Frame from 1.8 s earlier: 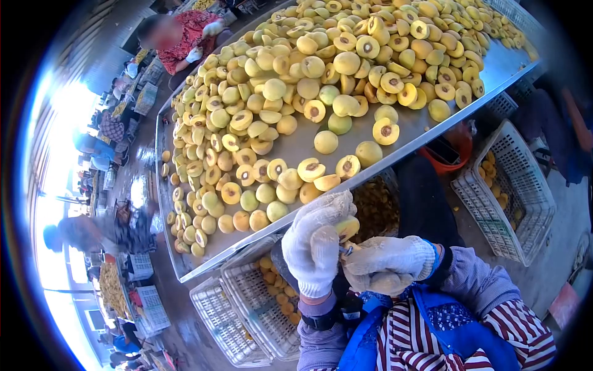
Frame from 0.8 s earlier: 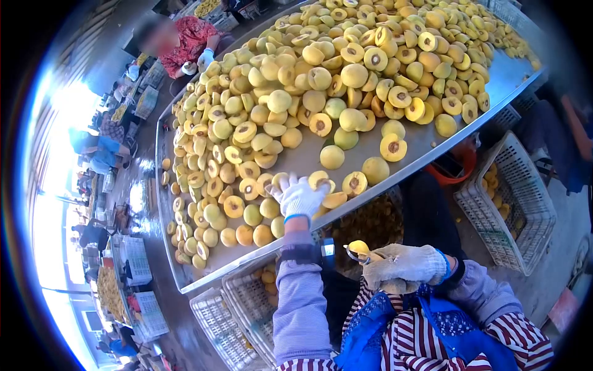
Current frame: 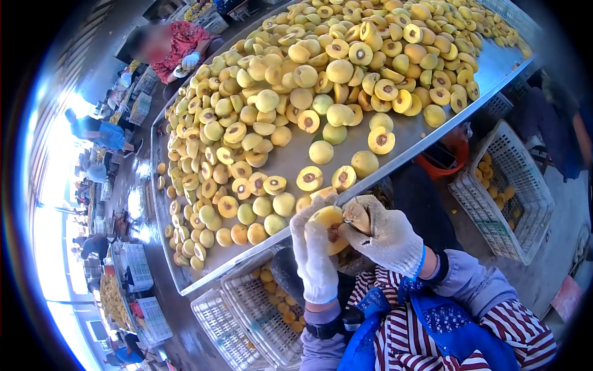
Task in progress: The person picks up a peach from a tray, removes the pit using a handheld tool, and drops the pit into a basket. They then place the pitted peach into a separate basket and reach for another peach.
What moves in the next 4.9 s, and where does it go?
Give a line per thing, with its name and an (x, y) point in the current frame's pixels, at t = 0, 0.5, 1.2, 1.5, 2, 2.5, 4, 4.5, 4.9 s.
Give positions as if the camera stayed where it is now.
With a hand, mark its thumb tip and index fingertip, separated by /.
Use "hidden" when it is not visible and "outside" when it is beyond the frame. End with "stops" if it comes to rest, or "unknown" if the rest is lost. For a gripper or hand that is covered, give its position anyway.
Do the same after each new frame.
metal pitting tool with wooden handle: (354, 217) (347, 241) (345, 248) (349, 241) (362, 249) (367, 245) (352, 232) (342, 231) (345, 238)
yellow peach half: (328, 229) (316, 233) (325, 243) (331, 228) (351, 228) (363, 217) hidden hidden hidden
yellow peach half: (309, 178) (309, 178) (309, 178) (309, 178) (309, 178) (309, 178) (312, 178) (304, 213) (329, 228)
peach pit with yellow flesh: hidden hidden hidden hidden hidden hidden hidden (304, 213) (331, 232)
left hand: (316, 223)/(318, 203) (280, 233)/(298, 204) (292, 261)/(290, 216) (308, 239)/(301, 205) (346, 229)/(339, 196) (361, 214)/(351, 190) (318, 176)/(302, 171) (287, 208)/(301, 186) (300, 233)/(311, 198)
right hand: (342, 232)/(348, 209) (338, 262)/(343, 243) (337, 268)/(341, 256) (340, 262)/(348, 271) (360, 268)/(374, 285) (368, 260)/(379, 283) (348, 254)/(350, 253) (337, 253)/(337, 245) (342, 259)/(339, 248)

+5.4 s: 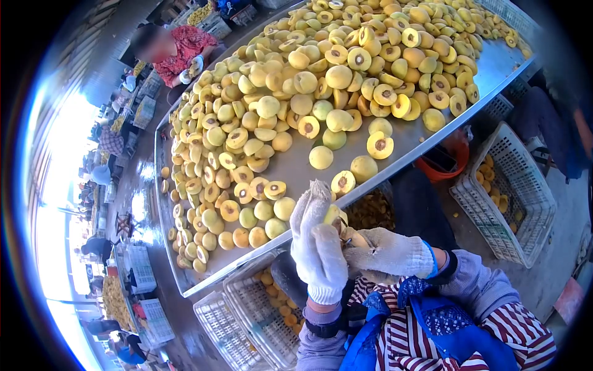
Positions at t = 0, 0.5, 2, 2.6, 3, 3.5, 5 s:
metal pitting tool with wooden handle: (350, 236) (356, 239) (348, 244) (344, 221) (367, 212) (364, 229) (341, 253)
yellow peach half: (334, 219) (349, 220) hidden hidden hidden hidden hidden
yellow peach half: hidden hidden (313, 182) (322, 223) (350, 238) (346, 252) (316, 244)
left hand: (324, 227)/(320, 195) (336, 210)/(341, 194) (293, 172)/(303, 173) (300, 235)/(293, 210) (346, 250)/(331, 214) (351, 262)/(340, 235) (276, 249)/(299, 214)
right hand: (343, 256)/(346, 264) (353, 256)/(367, 273) (353, 265)/(360, 269) (339, 239)/(346, 245) (359, 221)/(354, 224) (356, 252)/(355, 233) (338, 273)/(343, 257)

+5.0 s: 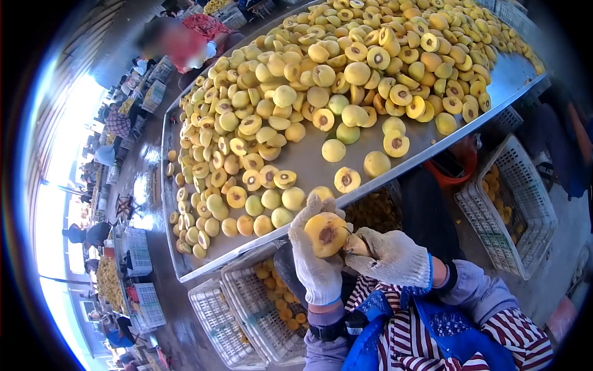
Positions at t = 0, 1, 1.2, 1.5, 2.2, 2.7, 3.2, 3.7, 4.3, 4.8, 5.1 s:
metal pitting tool with wooden handle: (352, 243) (366, 248) (370, 253) (364, 261) (343, 254) (340, 241) (338, 244) (338, 247) (343, 247) (347, 251) (349, 254)
yellow peach half: (326, 234) (358, 227) (371, 228) (347, 231) hidden hidden hidden hidden hidden hidden hidden
yellow peach half: (294, 198) (294, 198) (294, 198) (294, 198) (294, 193) (317, 224) (313, 238) (311, 239) (324, 229) (334, 237) (347, 225)
left hand: (290, 232)/(314, 200) (340, 213)/(351, 194) (355, 229)/(361, 200) (312, 206)/(354, 195) (305, 196)/(291, 182) (297, 222)/(314, 197) (278, 237)/(304, 206) (273, 238)/(298, 206) (307, 242)/(306, 208) (339, 231)/(326, 204) (337, 224)/(339, 201)
right hand: (348, 262)/(354, 247) (360, 268)/(369, 277) (369, 271)/(377, 288) (369, 277)/(370, 293) (348, 274)/(355, 278) (330, 259)/(338, 259) (330, 263)/(330, 259) (331, 269)/(330, 246) (331, 271)/(340, 277) (352, 258)/(363, 273) (351, 264)/(362, 287)

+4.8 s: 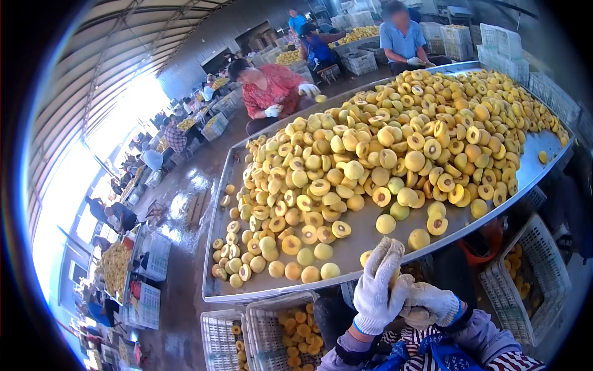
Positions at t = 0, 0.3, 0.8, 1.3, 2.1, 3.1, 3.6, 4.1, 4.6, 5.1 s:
metal pitting tool with wooden handle: (397, 291) (399, 293) (401, 289) (404, 292) (403, 286) (404, 282) (404, 287) (411, 285) (410, 291) (402, 297)
yellow peach half: (395, 276) (399, 275) (405, 278) (409, 280) hidden hidden hidden hidden hidden hidden
yellow peach half: (368, 259) (368, 259) (368, 259) (368, 259) (367, 250) (395, 270) (397, 276) (408, 271) (411, 279) hidden
left hand: (400, 272)/(395, 252) (394, 271)/(397, 257) (392, 267)/(405, 254) (381, 263)/(411, 257) (370, 247)/(364, 240) (375, 251)/(397, 250) (381, 253)/(396, 253) (400, 254)/(408, 253) (393, 255)/(412, 258) (362, 268)/(352, 258)
right hand: (401, 297)/(405, 310) (400, 300)/(403, 319) (404, 300)/(412, 320) (411, 302)/(415, 320) (401, 299)/(406, 309) (397, 290)/(399, 290) (399, 296)/(396, 298) (403, 294)/(408, 308) (410, 302)/(408, 315) (403, 312)/(409, 319)

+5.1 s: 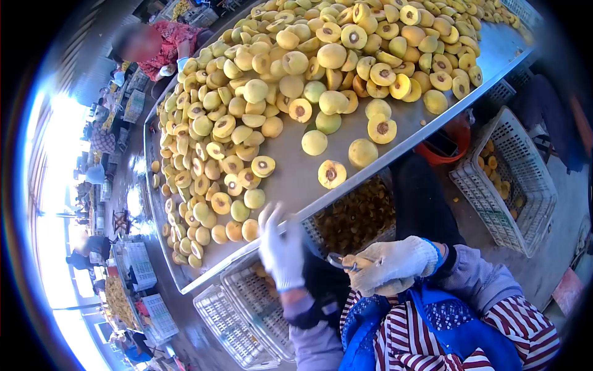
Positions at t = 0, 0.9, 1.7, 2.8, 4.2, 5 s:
metal pitting tool with wooden handle: (347, 262) (361, 226) (365, 234) (344, 300) (307, 255) (310, 270)
yellow peach half: (332, 173) (344, 214) (352, 217) (270, 261) hidden hidden
yellow peach half: (249, 178) (249, 178) (249, 178) (249, 178) (247, 183) (274, 254)
left hand: (292, 218)/(277, 207) (311, 206)/(338, 178) (328, 194)/(348, 178) (233, 257)/(257, 232) (251, 187)/(238, 184) (250, 253)/(257, 229)
right hand: (352, 287)/(366, 289) (349, 242)/(348, 237) (355, 252)/(369, 267) (355, 324)/(363, 324) (306, 273)/(318, 278) (305, 290)/(311, 283)

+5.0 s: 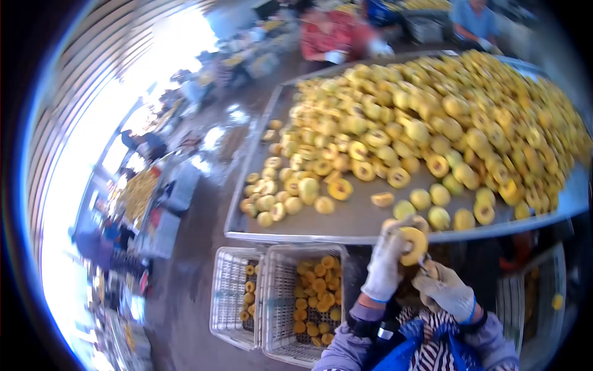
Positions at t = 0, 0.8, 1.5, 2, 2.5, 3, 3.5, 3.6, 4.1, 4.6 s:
metal pitting tool with wooden handle: (429, 268) (439, 277) (454, 278) (454, 280) (456, 282) (433, 278) (422, 268) (424, 267) (424, 264) (431, 261)
yellow peach half: (410, 245) (451, 258) (466, 260) (480, 261) (423, 258) hidden hidden hidden hidden hidden
yellow peach half: (382, 198) (382, 198) (382, 198) (382, 198) (382, 198) (382, 198) (388, 200) (385, 202) (381, 213) (408, 240)
peach pit with yellow flesh: (408, 246) (441, 266) hidden hidden (455, 274) (432, 268) hidden hidden hidden hidden
left hand: (402, 233)/(410, 221) (432, 244)/(439, 232) (460, 251)/(459, 244) (463, 248)/(474, 248) (404, 238)/(415, 234) (427, 269)/(433, 254) (395, 201)/(387, 187) (391, 198)/(380, 185) (387, 207)/(378, 202) (398, 223)/(417, 217)
right hand: (418, 281)/(418, 280) (431, 289)/(424, 292) (452, 289)/(447, 308) (451, 291)/(454, 310) (459, 301)/(449, 314) (426, 288)/(425, 301) (416, 279)/(421, 280) (419, 279)/(420, 279) (421, 275)/(420, 273) (428, 274)/(429, 269)

